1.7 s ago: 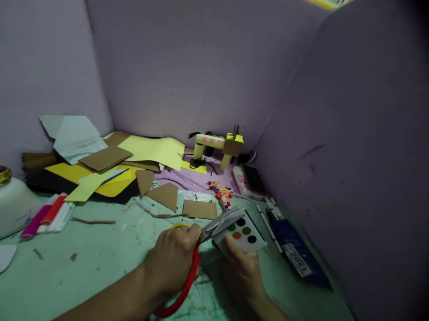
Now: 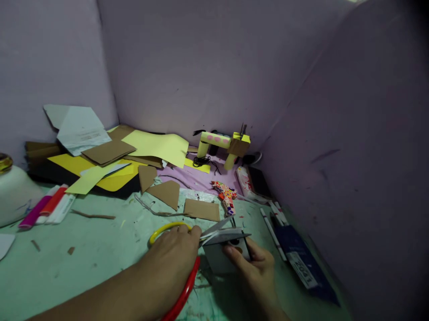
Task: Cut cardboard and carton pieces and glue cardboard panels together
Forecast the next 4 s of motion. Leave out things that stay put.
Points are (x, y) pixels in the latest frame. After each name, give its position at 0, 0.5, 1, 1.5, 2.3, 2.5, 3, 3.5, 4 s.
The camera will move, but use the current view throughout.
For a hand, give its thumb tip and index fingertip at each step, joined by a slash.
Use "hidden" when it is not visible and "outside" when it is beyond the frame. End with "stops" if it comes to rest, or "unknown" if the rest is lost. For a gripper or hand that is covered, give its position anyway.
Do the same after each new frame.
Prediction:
folded carton strip with colored dots: (226, 252) (224, 254) (226, 256) (226, 258) (223, 260) (223, 261) (222, 259) (222, 260) (219, 260)
left hand: (184, 265)/(200, 247) (184, 269)/(197, 248) (178, 273)/(195, 240) (175, 263)/(195, 249) (178, 278)/(196, 245) (180, 274)/(199, 251) (181, 271)/(195, 256) (196, 263)/(200, 251) (188, 268)/(198, 254)
right hand: (226, 246)/(229, 258) (224, 248)/(226, 257) (226, 246)/(227, 260) (226, 250)/(236, 267) (221, 250)/(229, 265) (222, 252)/(229, 266) (221, 250)/(230, 265) (218, 253)/(226, 267) (216, 250)/(222, 260)

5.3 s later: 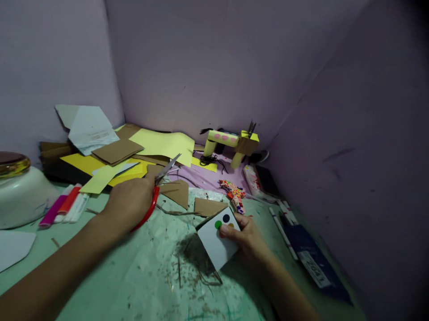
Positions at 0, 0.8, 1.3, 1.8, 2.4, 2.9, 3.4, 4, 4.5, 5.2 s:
red and yellow handled scissors: (155, 183) (147, 194) stops
folded carton strip with colored dots: (219, 237) (220, 243) (226, 231) (217, 240) (225, 233) (228, 229) (221, 239) (214, 242) (213, 246) (208, 250)
left hand: (158, 185)/(158, 192) (205, 237)/(194, 257) (216, 236)/(212, 227) (211, 237)/(212, 237) (212, 245)/(199, 252) (190, 207)/(194, 210) (197, 213)/(197, 213) (206, 222)/(201, 226) (201, 214)/(193, 225) (195, 219)/(197, 220)
right hand: (220, 228)/(221, 228) (218, 240)/(220, 243) (228, 227)/(229, 232) (216, 237)/(208, 232) (226, 229)/(213, 208) (228, 224)/(218, 210) (219, 235)/(211, 227) (211, 254)/(213, 217) (232, 225)/(229, 216) (225, 233)/(215, 219)

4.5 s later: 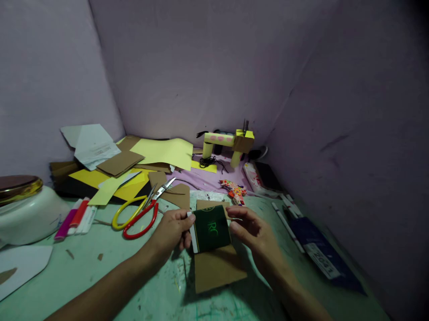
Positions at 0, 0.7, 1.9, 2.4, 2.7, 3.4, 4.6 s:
folded carton strip with colored dots: (214, 245) (210, 249) (210, 226) (205, 234) (205, 235) (206, 235) (202, 233)
left hand: (201, 215)/(194, 226) (196, 220)/(199, 221) (200, 220)/(191, 214) (194, 224)/(188, 218) (193, 224)/(188, 219) (194, 220)/(190, 220) (193, 204)/(186, 189)
right hand: (230, 223)/(228, 214) (226, 231)/(215, 219) (235, 211)/(233, 211) (236, 314)/(225, 312) (243, 261)/(232, 262) (226, 222)/(223, 220) (225, 260)/(213, 267)

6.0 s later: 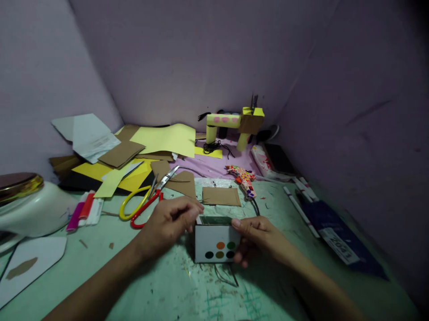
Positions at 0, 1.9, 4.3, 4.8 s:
red and yellow handled scissors: (155, 189) (118, 181) (116, 198) (116, 198)
left hand: (198, 209)/(202, 216) (116, 186)/(115, 181) (144, 144)/(140, 140) (122, 124)/(120, 124)

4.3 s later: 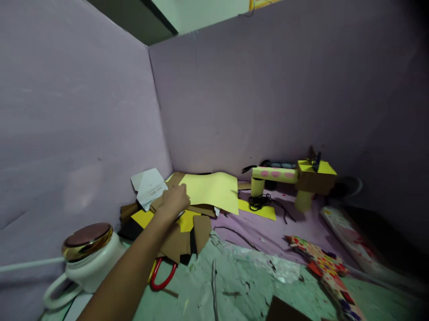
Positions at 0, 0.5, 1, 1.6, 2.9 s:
folded carton strip with colored dots: hidden hidden (240, 212) (247, 223) (247, 223)
brown cardboard panel: (168, 200) (171, 195) (183, 202) outside outside
left hand: (190, 195)/(186, 190) (175, 177)/(173, 176) (179, 187)/(178, 189) (241, 292)/(243, 272) (201, 252)/(204, 256)

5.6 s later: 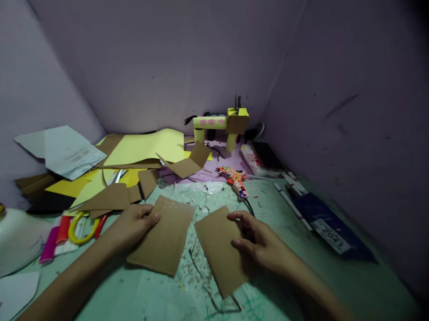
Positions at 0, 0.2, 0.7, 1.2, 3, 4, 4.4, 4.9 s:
folded carton strip with colored dots: (186, 165) (186, 165) (187, 164) (194, 201) (215, 239) (210, 258) (199, 255) (205, 265)
brown cardboard panel: (225, 250) (223, 261) (230, 210) (229, 205) (223, 219) (226, 215) (207, 220) (212, 233)
brown cardboard panel: (163, 235) (164, 211) (173, 247) stops
left hand: (164, 214)/(158, 220) (158, 205)/(148, 215) (166, 148)/(159, 155) (181, 215)/(171, 202) unknown
right hand: (234, 241)/(228, 220) (232, 243)/(223, 222) (243, 206)/(239, 188) (243, 210)/(239, 202) (232, 203)/(221, 201) (237, 180)/(236, 182) (236, 200)/(232, 189) (219, 225)/(213, 214)

